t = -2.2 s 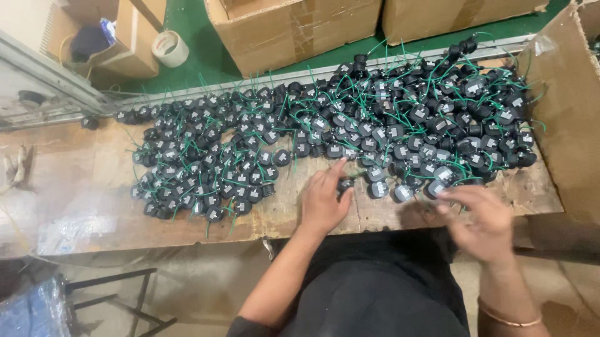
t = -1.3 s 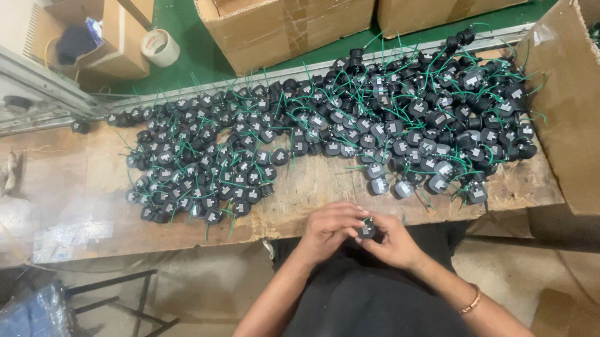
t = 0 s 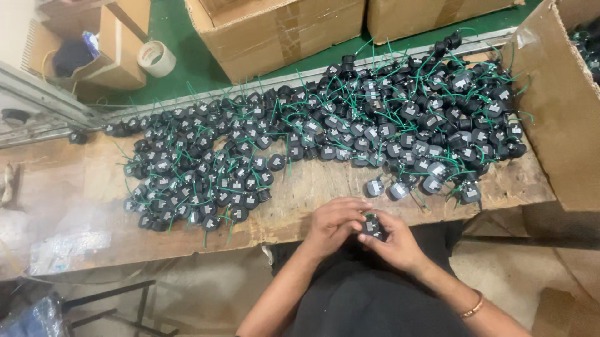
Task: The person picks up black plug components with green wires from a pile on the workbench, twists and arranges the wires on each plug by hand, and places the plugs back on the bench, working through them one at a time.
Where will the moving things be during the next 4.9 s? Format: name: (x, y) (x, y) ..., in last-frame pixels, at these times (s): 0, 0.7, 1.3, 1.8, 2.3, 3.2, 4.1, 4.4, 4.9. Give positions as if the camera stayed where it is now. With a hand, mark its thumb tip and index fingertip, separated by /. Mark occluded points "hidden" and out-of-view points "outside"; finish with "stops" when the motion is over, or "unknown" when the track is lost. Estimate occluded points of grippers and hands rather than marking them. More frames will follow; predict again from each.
bunch of black plugs with green wires: (372, 227) (379, 237) (375, 227) (375, 217) (368, 209) (356, 211) (363, 194) (365, 194) (361, 198)
black plug with green wire: (374, 187) (361, 196) hidden hidden hidden hidden hidden hidden hidden
black plug with green wire: (295, 153) (295, 153) (295, 153) (295, 153) (295, 151) (345, 210) hidden hidden hidden
black plug with green wire: (277, 162) (277, 162) (277, 162) (277, 162) (277, 162) (277, 162) (288, 166) (292, 167) (344, 204)
left hand: (362, 223)/(359, 217) (358, 190)/(366, 182) (365, 233)/(362, 224) (288, 177)/(287, 161) (289, 167)/(297, 158) (333, 216)/(329, 209) (300, 169)/(298, 160) (289, 169)/(290, 163) (335, 199)/(337, 196)
right hand: (358, 237)/(360, 223) (359, 239)/(354, 228) (359, 237)/(361, 223) (351, 229)/(362, 216) (346, 218)/(355, 210) (336, 226)/(333, 204) (367, 196)/(357, 174) (362, 199)/(354, 171) (350, 210)/(351, 180)

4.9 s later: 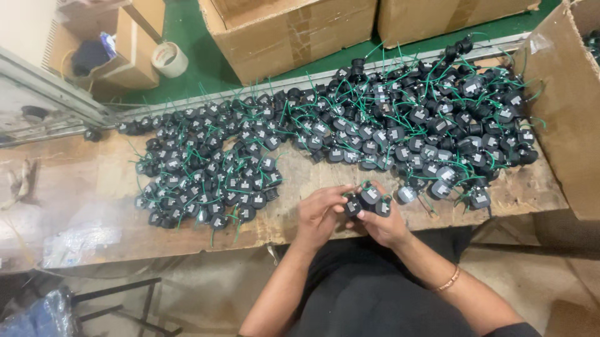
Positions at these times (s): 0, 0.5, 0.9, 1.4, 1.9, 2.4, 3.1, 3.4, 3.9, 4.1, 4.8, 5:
bunch of black plugs with green wires: (368, 201) (371, 198) (370, 188) (370, 193) (371, 197) (357, 196) (362, 196) (362, 196) (362, 191) (362, 195) (370, 196) (365, 198)
left hand: (342, 202)/(344, 198) (321, 152)/(296, 137) (331, 185)/(306, 159) (346, 203)/(350, 195) (316, 145)/(312, 144) (337, 180)/(336, 174) (351, 197)/(336, 198) (332, 154)/(337, 140) (327, 171)/(326, 162) (356, 189)/(360, 178) (356, 201)/(353, 195) (352, 200)/(349, 189)
right hand: (357, 213)/(359, 183) (364, 202)/(360, 177) (375, 192)/(368, 168) (363, 200)/(367, 170) (366, 202)/(365, 170) (361, 200)/(354, 163) (347, 208)/(350, 170) (365, 207)/(361, 166) (366, 201)/(363, 161) (364, 206)/(359, 162) (364, 208)/(361, 166) (360, 212)/(357, 167)

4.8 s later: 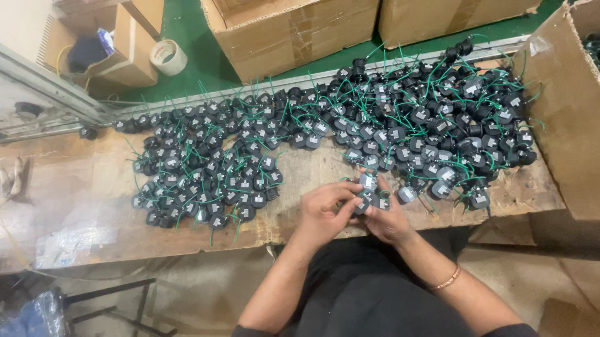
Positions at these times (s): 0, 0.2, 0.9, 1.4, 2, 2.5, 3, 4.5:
bunch of black plugs with green wires: (369, 196) (365, 198) (441, 201) hidden hidden hidden hidden hidden
pile of black plugs with green wires: (205, 163) (205, 163) (205, 163) (205, 163) (208, 165) (235, 157) (254, 156) (267, 163)
left hand: (355, 201)/(353, 195) (352, 200)/(349, 188) (295, 199)/(293, 196) (219, 213)/(208, 212) (215, 192)/(190, 188) (288, 178)/(263, 162) (340, 180)/(322, 157) (264, 179)/(233, 165)
right hand: (364, 208)/(361, 166) (359, 212)/(356, 167) (467, 225)/(456, 171) unknown

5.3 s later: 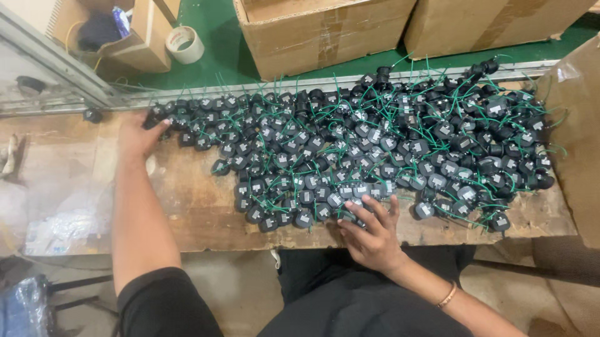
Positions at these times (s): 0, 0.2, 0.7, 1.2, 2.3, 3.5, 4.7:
pile of black plugs with green wires: (277, 164) (276, 163) (278, 164) (278, 165) (270, 165) (296, 171) (296, 171)
left hand: (178, 114)/(159, 107) (198, 147)/(174, 110) (226, 182)/(206, 156) (123, 102)/(74, 92) (203, 151)/(204, 125) (268, 149)/(272, 135) (380, 235)/(370, 225)
right hand: (345, 230)/(342, 222) (345, 229)/(342, 220) (347, 228)/(345, 220) (343, 231)/(341, 223) (342, 232)/(339, 223) (381, 228)/(382, 221) (360, 240)/(362, 227)

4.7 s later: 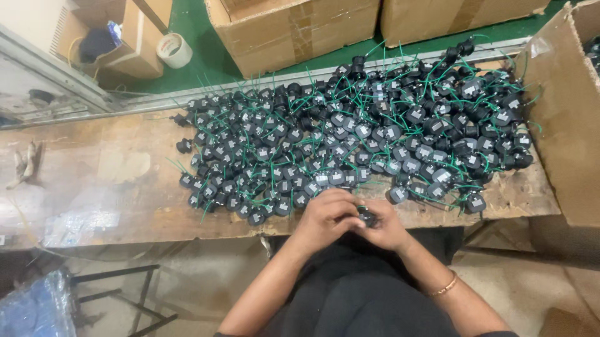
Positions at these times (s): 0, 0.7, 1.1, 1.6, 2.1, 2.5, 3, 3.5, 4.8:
bunch of black plugs with green wires: (367, 217) (362, 214) (360, 207) (359, 212) (371, 213) (371, 202) (375, 204) (370, 212) (386, 208)
left hand: (362, 221)/(351, 211) (291, 113)/(290, 111) (344, 176)/(349, 171) (365, 210)/(354, 198) (365, 209)/(373, 200) (268, 122)/(262, 118) (297, 159)/(300, 153) (367, 220)/(360, 208) (274, 142)/(280, 135)
right hand: (347, 227)/(349, 215) (352, 216)/(352, 200) (352, 219)/(362, 181) (348, 221)/(351, 201) (355, 217)/(358, 198) (356, 210)/(363, 179) (361, 217)/(360, 186) (353, 221)/(358, 199) (373, 219)/(367, 194)

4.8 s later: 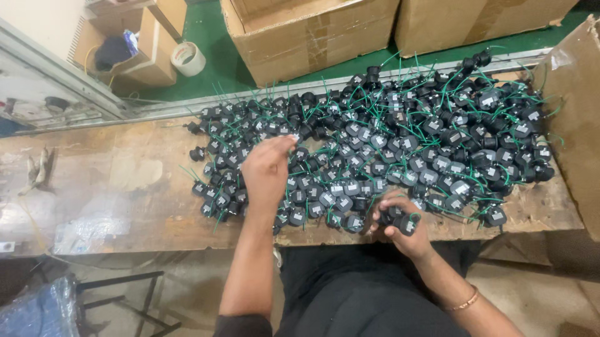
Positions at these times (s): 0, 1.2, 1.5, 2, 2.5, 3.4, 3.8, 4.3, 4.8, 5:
bunch of black plugs with green wires: (400, 219) (399, 210) (400, 212) (394, 213) (396, 232) (397, 223) (402, 225) (406, 235) (412, 237) (458, 222)
left hand: (287, 151)/(293, 144) (269, 112)/(263, 104) (270, 122)/(269, 115) (361, 198)/(364, 193) (383, 239)/(375, 231) (303, 154)/(306, 149) (381, 229)/(385, 221) (392, 248)/(386, 238) (397, 243)/(385, 236) (345, 196)/(336, 192)
right hand: (387, 231)/(381, 204) (396, 221)/(388, 199) (400, 226)/(389, 203) (395, 225)/(390, 200) (394, 238)/(385, 214) (403, 232)/(395, 208) (393, 237)/(398, 206) (394, 245)/(397, 216) (399, 247)/(408, 222) (458, 232)/(473, 204)

